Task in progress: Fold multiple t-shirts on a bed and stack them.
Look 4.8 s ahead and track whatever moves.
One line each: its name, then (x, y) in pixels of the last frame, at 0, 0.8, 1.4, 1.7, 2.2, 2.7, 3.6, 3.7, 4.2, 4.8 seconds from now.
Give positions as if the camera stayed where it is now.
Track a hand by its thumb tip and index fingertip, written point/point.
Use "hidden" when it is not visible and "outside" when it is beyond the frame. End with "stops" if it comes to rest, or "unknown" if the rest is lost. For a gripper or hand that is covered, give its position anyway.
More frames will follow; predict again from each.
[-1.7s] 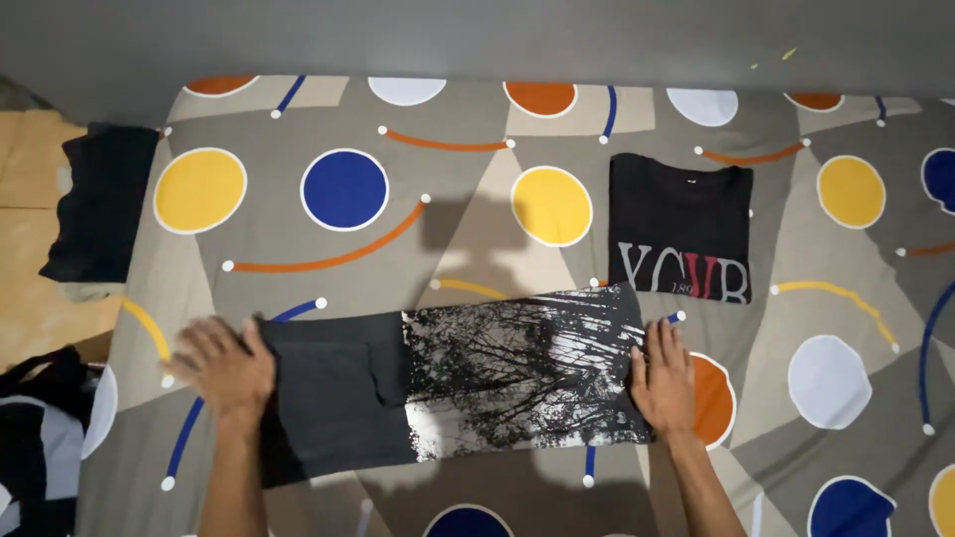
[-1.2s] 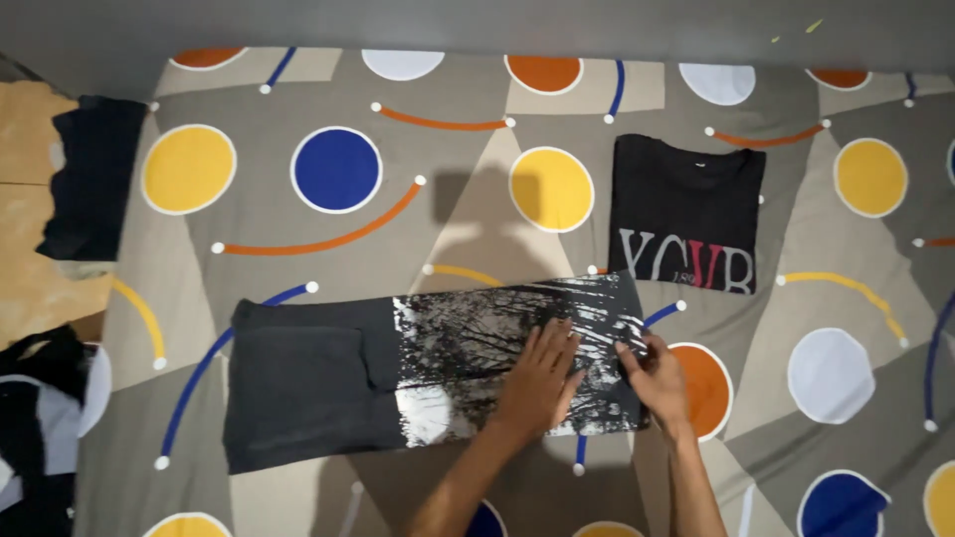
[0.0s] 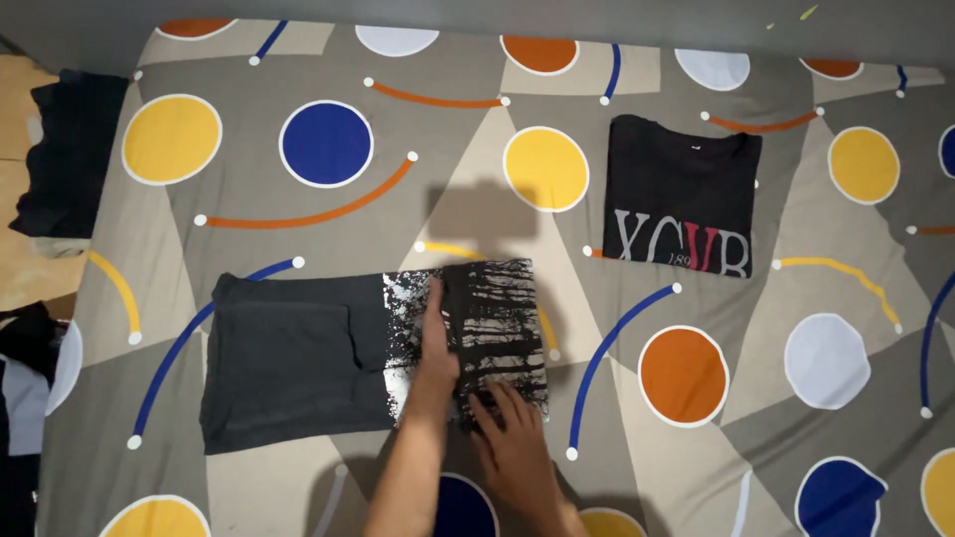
dark OTSKY t-shirt with tree print: (380, 354) (380, 350) (267, 368) (261, 362) (255, 364) (266, 360) outside outside (403, 430) (405, 413)
left hand: (437, 279)/(476, 278) (521, 334)/(498, 294) (157, 371)/(209, 322) (157, 379)/(202, 332) (230, 353)/(199, 330) (251, 375)/(196, 340) outside/(339, 504) (342, 503)/(351, 490) (342, 435)/(342, 440) (465, 496)/(470, 473)
right hand: (477, 435)/(474, 396) (526, 335)/(527, 322) (254, 441)/(249, 428) (292, 457)/(284, 440) (273, 359)/(265, 319) (346, 314)/(352, 280) (378, 465)/(407, 493) (368, 440)/(391, 461) (457, 389)/(487, 382) (314, 429)/(311, 420)

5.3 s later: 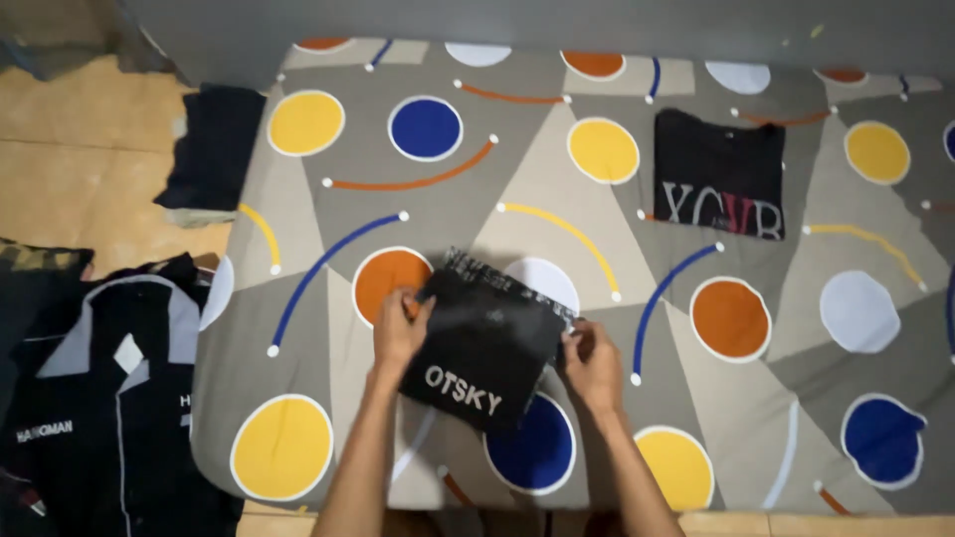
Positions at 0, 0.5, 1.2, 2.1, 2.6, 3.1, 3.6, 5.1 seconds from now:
dark OTSKY t-shirt with tree print: (485, 340) (497, 329) (490, 325) (490, 327) (492, 333) (490, 330) (508, 316) (585, 147)
left hand: (435, 303)/(418, 298) (450, 292)/(438, 276) (450, 292)/(436, 261) (450, 296)/(437, 253) (444, 308)/(458, 284) (466, 283)/(464, 260) (460, 248)/(452, 241) (541, 125)/(530, 112)
right hand: (566, 335)/(575, 329) (544, 328)/(567, 320) (514, 356)/(507, 337) (528, 355)/(522, 322) (534, 327)/(536, 317) (555, 313)/(558, 301) (557, 298)/(583, 270) (643, 130)/(659, 116)

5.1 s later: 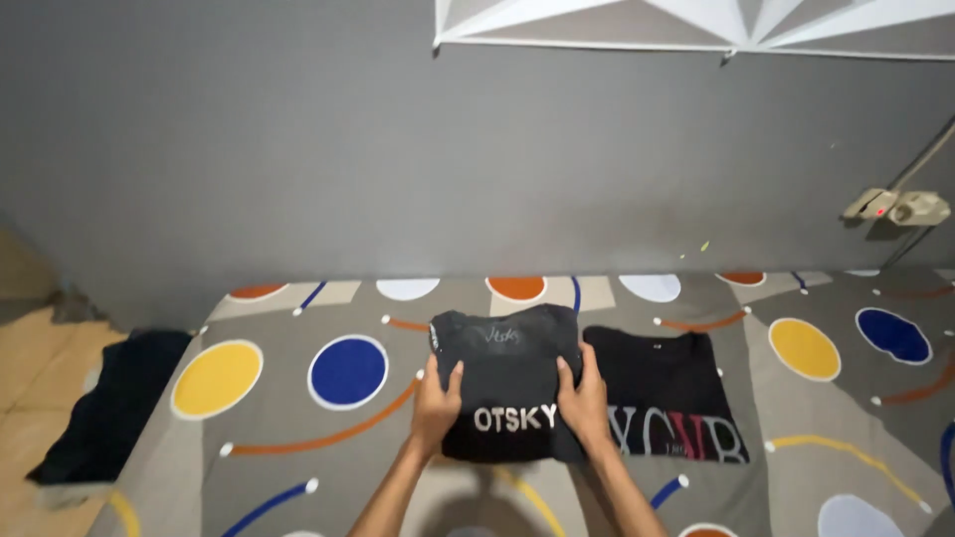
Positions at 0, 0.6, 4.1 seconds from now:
dark OTSKY t-shirt with tree print: (507, 383) (516, 359) (511, 379)
left hand: (458, 367)/(447, 351) (470, 368)/(445, 371) unknown
right hand: (562, 362)/(575, 344) (552, 361)/(571, 349) outside

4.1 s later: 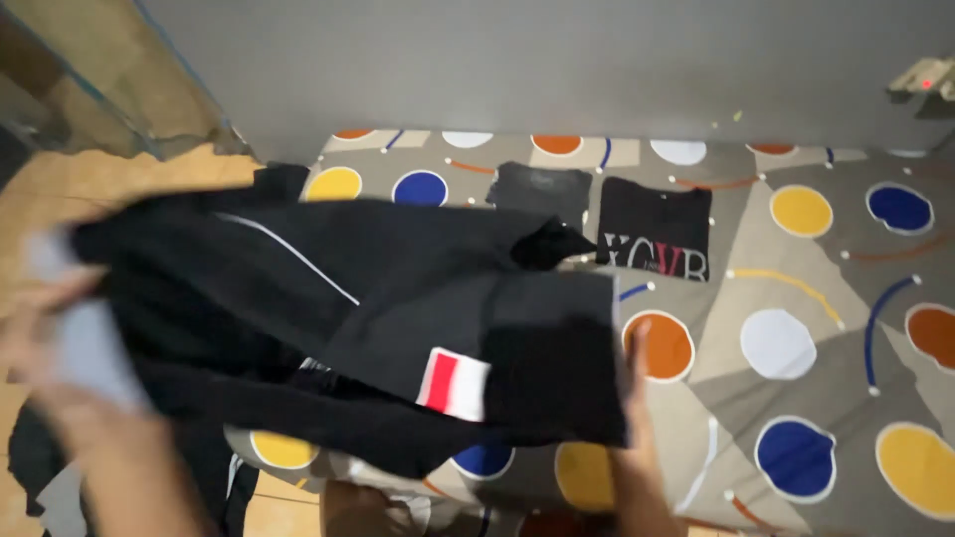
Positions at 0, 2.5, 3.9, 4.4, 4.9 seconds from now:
black button shirt with grey collar and winged emblem: (351, 328) (485, 442) (475, 400) (471, 226) (516, 373)
left hand: (19, 227)/(17, 177) (909, 528)/(892, 513) (298, 405)/(296, 403) (232, 134)/(202, 123) (331, 445)/(306, 429)
right hand: (638, 325)/(570, 312) (583, 468)/(579, 457) (653, 408)/(657, 403) (824, 206)/(819, 210) (722, 455)/(730, 453)

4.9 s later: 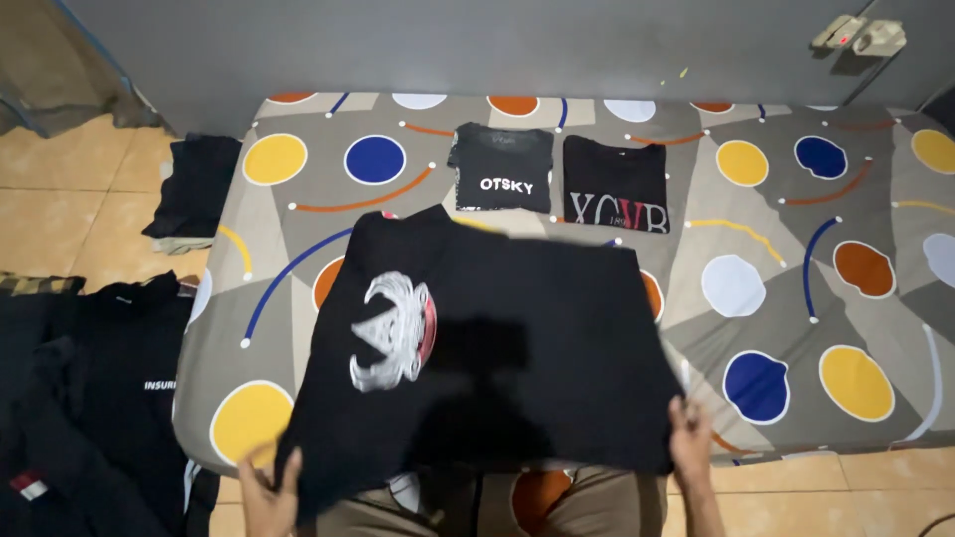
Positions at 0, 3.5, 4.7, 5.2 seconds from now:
dark OTSKY t-shirt with tree print: (501, 169) (510, 110) (511, 147) (511, 147)
black button shirt with grey collar and winged emblem: (485, 351) hidden (484, 368) (471, 332)
right hand: (675, 399)/(681, 397) (491, 145)/(497, 120) (619, 402)/(649, 409) (660, 330)/(653, 327)

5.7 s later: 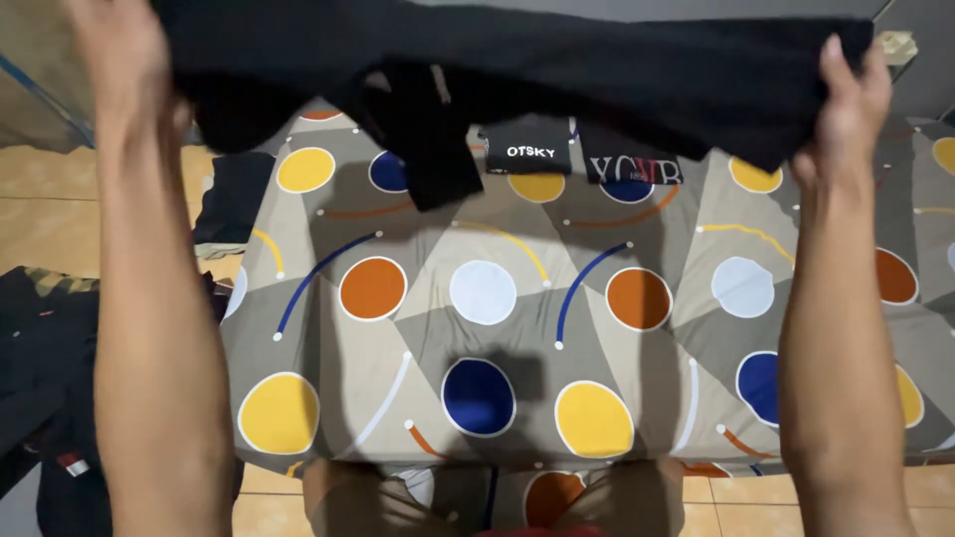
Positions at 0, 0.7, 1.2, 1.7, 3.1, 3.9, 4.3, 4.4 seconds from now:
black button shirt with grey collar and winged emblem: (485, 75) (480, 303) (473, 311) (472, 323) (472, 323) (472, 335) (466, 306) (463, 304)
right hand: (819, 49)/(824, 33) (635, 349)/(647, 348) (632, 379)/(651, 362) (525, 381)/(534, 357) (370, 281)/(370, 251) (587, 273)/(592, 252) (603, 274)/(599, 254) (603, 276)/(597, 259)

